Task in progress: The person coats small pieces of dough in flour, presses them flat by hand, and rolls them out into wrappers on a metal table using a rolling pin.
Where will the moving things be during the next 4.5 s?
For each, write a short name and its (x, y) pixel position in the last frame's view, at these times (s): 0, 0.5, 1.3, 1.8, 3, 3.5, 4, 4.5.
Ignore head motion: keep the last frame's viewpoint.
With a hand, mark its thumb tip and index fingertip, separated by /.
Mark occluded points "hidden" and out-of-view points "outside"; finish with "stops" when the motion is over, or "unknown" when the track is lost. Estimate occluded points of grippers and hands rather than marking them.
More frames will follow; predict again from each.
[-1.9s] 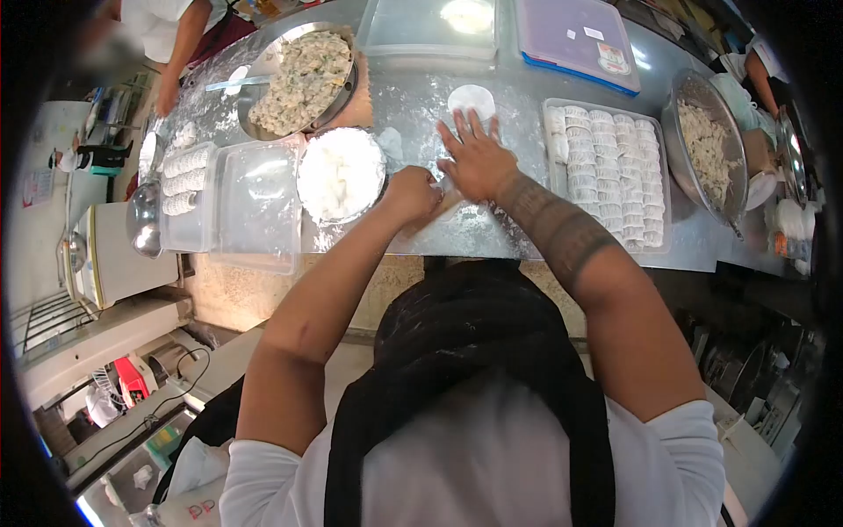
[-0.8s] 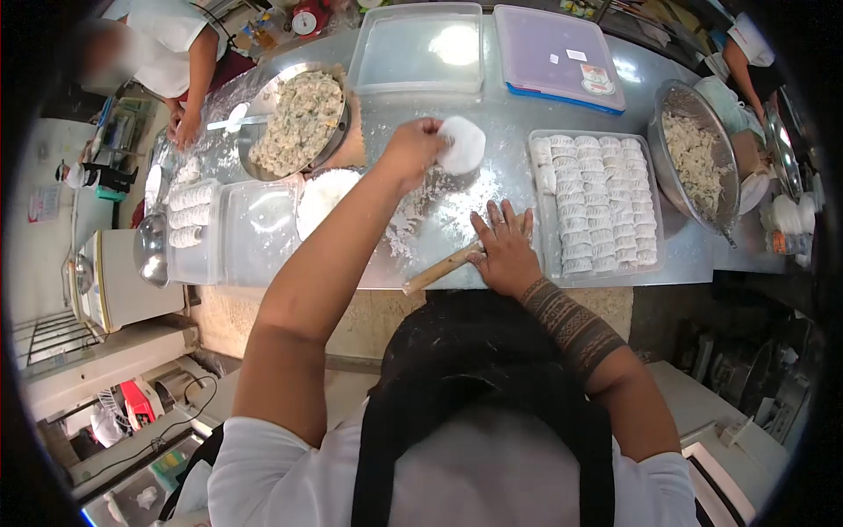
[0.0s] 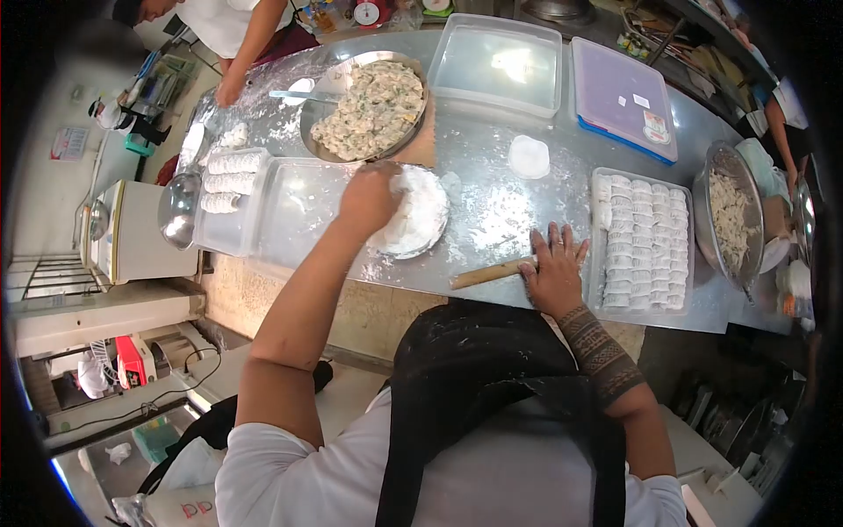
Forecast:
left hand: (397, 191)/(394, 175) (423, 202)/(417, 182) (421, 211)/(423, 204) (422, 214)/(427, 204) (496, 245)/(509, 223) (548, 240)/(557, 195) (499, 226)/(497, 212) (510, 228)/(509, 212)
right hand: (524, 264)/(538, 231) (522, 263)/(538, 232) (522, 266)/(536, 234) (524, 264)/(536, 234) (531, 279)/(542, 249) stops

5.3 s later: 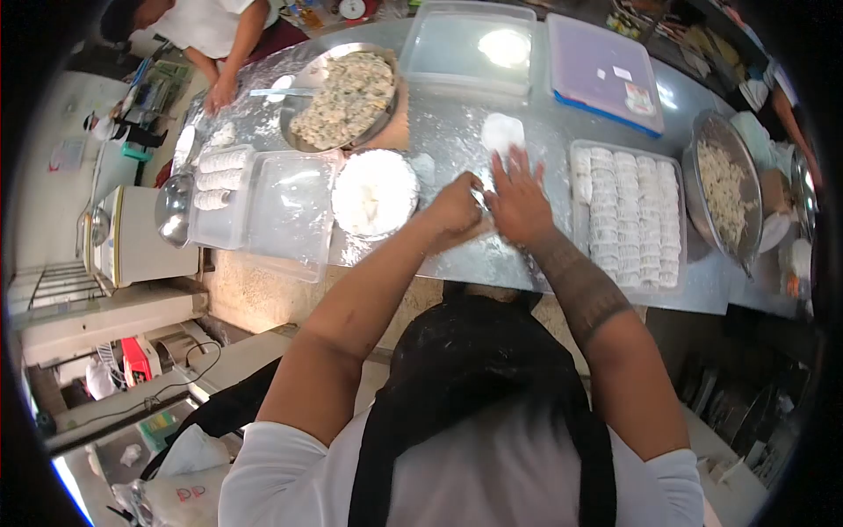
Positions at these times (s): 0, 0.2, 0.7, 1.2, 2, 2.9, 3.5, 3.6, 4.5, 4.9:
wooden rolling pin: (485, 225) (495, 257) (492, 255) (491, 251) (487, 247) (481, 237) (490, 258) (486, 247) (490, 257) (488, 258)
white dough wrapper: (481, 202) (485, 230) (483, 228) (484, 230) (479, 220) (471, 220) (467, 223) (466, 230) (502, 133) (502, 133)
left hand: (476, 211)/(476, 189) (471, 231)/(478, 223) (469, 230)/(471, 224) (464, 233)/(467, 223) (467, 215)/(468, 211) (461, 214)/(464, 203) (452, 228)/(455, 217) (448, 232)/(449, 220) (480, 170)/(479, 153) (358, 181)/(353, 167)
right hand: (489, 193)/(498, 155) (511, 252)/(516, 211) (509, 245)/(513, 205) (502, 236)/(506, 197) (497, 225)/(501, 187) (484, 206)/(485, 169) (504, 247)/(502, 209) (491, 226)/(486, 192) (501, 257)/(508, 217) (501, 255)/(506, 217)

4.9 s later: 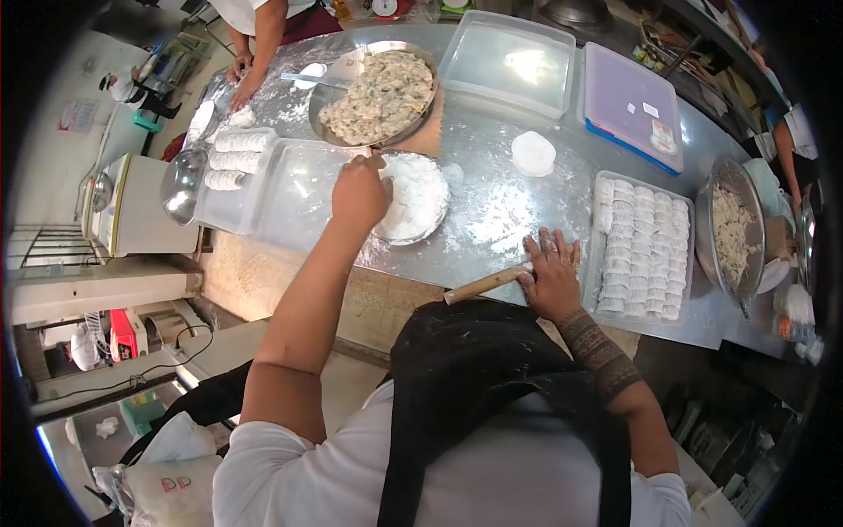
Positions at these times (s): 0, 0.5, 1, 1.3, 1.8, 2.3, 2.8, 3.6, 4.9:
white dough wrapper: hidden hidden hidden hidden hidden (483, 210) (493, 222) (508, 239) (509, 240)
left hand: (389, 183)/(384, 168) (424, 186)/(426, 176) (423, 219)/(434, 199) (415, 224)/(427, 203) (416, 221)/(427, 200) (483, 220)/(490, 200) (545, 240)/(559, 200) (506, 243)/(505, 222) (505, 238)/(508, 220)
right hand: (520, 273)/(530, 238) (521, 274)/(532, 243) (522, 273)/(532, 244) (521, 274)/(532, 245) (521, 274)/(532, 244) (523, 275)/(534, 244) (523, 277)/(548, 243) (524, 280)/(538, 241) (518, 244)/(529, 207)

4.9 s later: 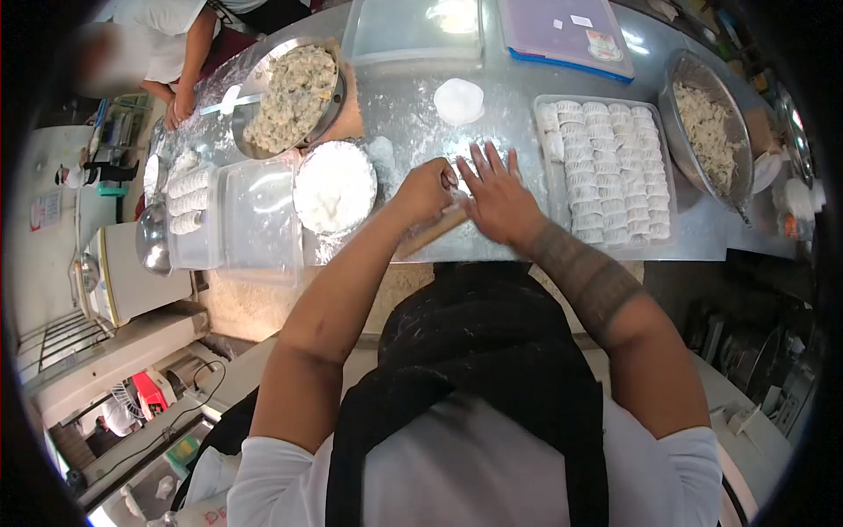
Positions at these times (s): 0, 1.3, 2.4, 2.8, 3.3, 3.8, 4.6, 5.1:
wooden rolling pin: (458, 217) (455, 220) (462, 237) (457, 230) (459, 236) (458, 237) (471, 244) (468, 242)
white dough wrapper: (456, 196) (448, 194) (447, 203) (446, 195) (442, 195) (437, 196) (436, 127) (461, 100)
left hand: (451, 196)/(449, 177) (435, 197)/(441, 186) (431, 201)/(435, 191) (428, 192)/(436, 180) (430, 191)/(435, 185) (425, 198)/(430, 190) (431, 131)/(435, 119) (417, 125)/(418, 113)
right hand: (463, 198)/(465, 157) (464, 197)/(460, 156) (476, 221)/(473, 179) (472, 216)/(469, 174) (475, 222)/(470, 182) (477, 218)/(470, 177) (486, 244)/(489, 200) unknown

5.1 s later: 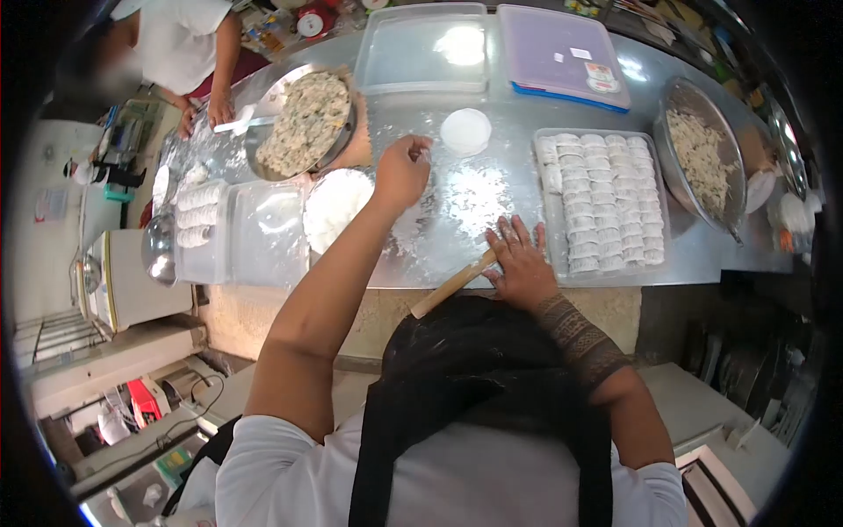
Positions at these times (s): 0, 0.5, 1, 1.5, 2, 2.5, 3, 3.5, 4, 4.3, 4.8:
wooden rolling pin: (469, 270) (467, 268) (467, 268) (467, 268) (467, 268) (467, 268) (470, 263) (475, 259) (477, 254) (474, 255) (484, 258)
white dough wrapper: hidden hidden hidden hidden hidden hidden hidden hidden (377, 185) (457, 210) (455, 211)
left hand: (425, 157)/(426, 145) (330, 208)/(328, 197) (324, 210)/(321, 195) (336, 200)/(333, 184) (358, 202)/(355, 187) (361, 207)/(363, 191) (357, 207)/(364, 191) (358, 196)/(354, 177) (381, 200)/(382, 171) (453, 219)/(457, 204) (509, 204)/(503, 158)

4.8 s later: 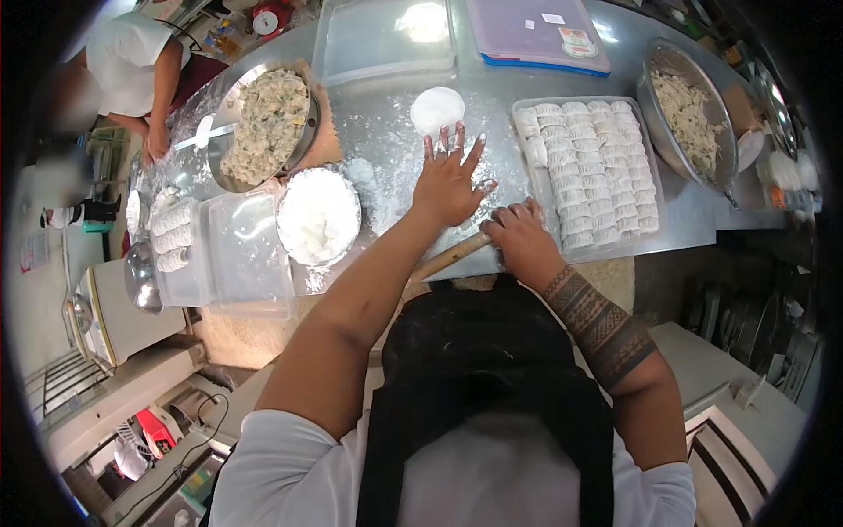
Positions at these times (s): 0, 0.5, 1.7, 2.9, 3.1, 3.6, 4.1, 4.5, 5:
wooden rolling pin: (472, 244) (469, 244) (469, 239) (457, 240) (443, 212) (441, 215) (438, 217) stops
white dough wrapper: (435, 198) (433, 200) (455, 201) (444, 220) (433, 205) stops
left hand: (492, 184)/(480, 136) (426, 197)/(421, 185) (445, 214)/(453, 194) (425, 226)/(430, 209) (421, 212)/(422, 195) (417, 216)/(423, 198) (418, 214)/(421, 197) (413, 221)/(417, 207) (418, 224)/(419, 208)
right hand: (501, 237)/(489, 229) (501, 233)/(487, 226) (495, 235)/(486, 227) (462, 221)/(456, 180) (421, 169)/(418, 129) (425, 176)/(423, 135) (415, 175)/(408, 132) (422, 182)/(416, 141) (421, 185)/(410, 145)

